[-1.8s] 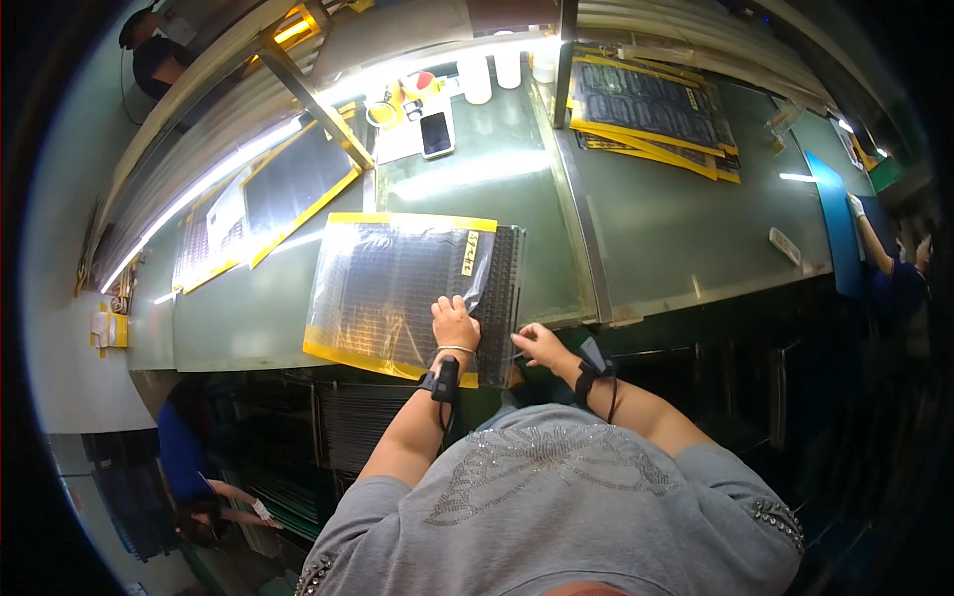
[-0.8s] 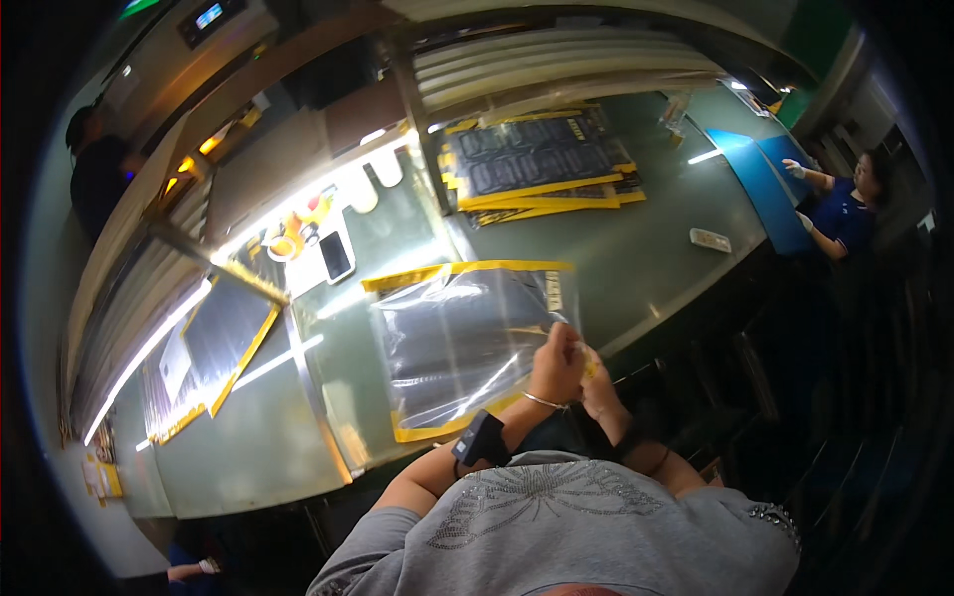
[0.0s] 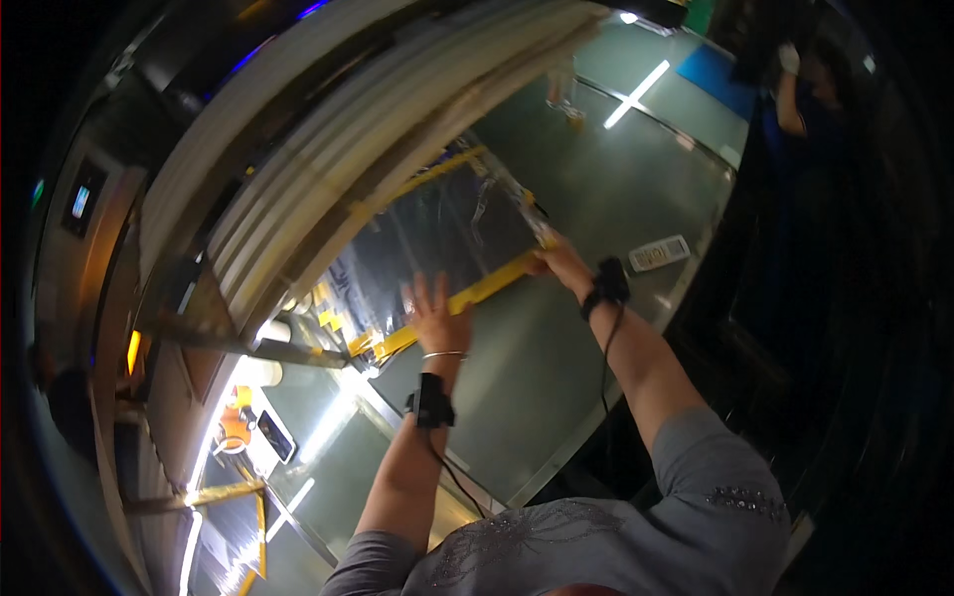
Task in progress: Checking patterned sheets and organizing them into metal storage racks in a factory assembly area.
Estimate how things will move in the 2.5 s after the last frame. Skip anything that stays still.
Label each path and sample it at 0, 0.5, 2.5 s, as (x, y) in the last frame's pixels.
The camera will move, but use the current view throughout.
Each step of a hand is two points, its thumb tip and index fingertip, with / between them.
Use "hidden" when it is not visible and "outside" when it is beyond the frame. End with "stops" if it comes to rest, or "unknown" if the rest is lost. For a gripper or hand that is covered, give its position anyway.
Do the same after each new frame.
left hand: (468, 305)/(446, 276) (443, 335)/(423, 308) outside
right hand: (535, 252)/(537, 228) (555, 462)/(547, 462) outside

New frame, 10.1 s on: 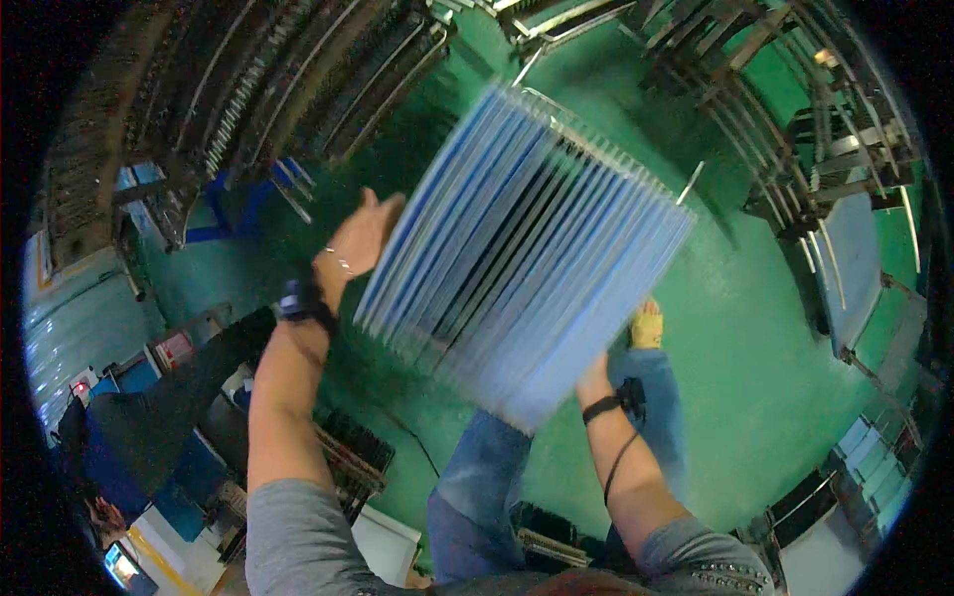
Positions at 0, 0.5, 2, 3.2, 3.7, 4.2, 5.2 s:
metal rack filled with many pale blue sheets: (525, 256) (557, 426) stops
left hand: (384, 209)/(408, 217) (502, 547)/(493, 534) (741, 572)/(740, 567) outside outside outside outside
right hand: (593, 330)/(578, 321) (590, 456)/(590, 459) (633, 565)/(631, 564) outside outside outside outside

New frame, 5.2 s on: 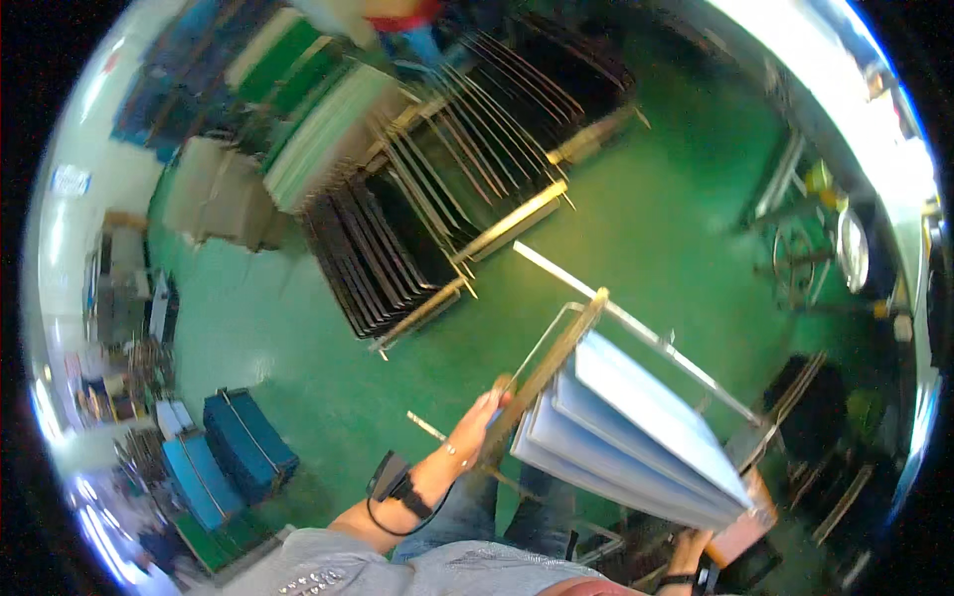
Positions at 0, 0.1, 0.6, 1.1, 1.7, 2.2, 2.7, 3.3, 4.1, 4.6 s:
metal rack with four pale blue sheets: (623, 435) (602, 452) (338, 513) (226, 491) (154, 417) (138, 351) (138, 326) (130, 349) (130, 406) (136, 424)
left hand: (490, 393)/(510, 400) (445, 422)/(466, 425) (283, 532)/(299, 526) unknown
right hand: (706, 509)/(704, 505) (706, 508)/(703, 504) (501, 474)/(492, 463) (247, 420)/(257, 427) (161, 350)/(171, 357) (156, 296)/(160, 303) (154, 259)/(158, 258) (131, 290)/(135, 291) (127, 369)/(128, 370) (132, 392)/(133, 392)

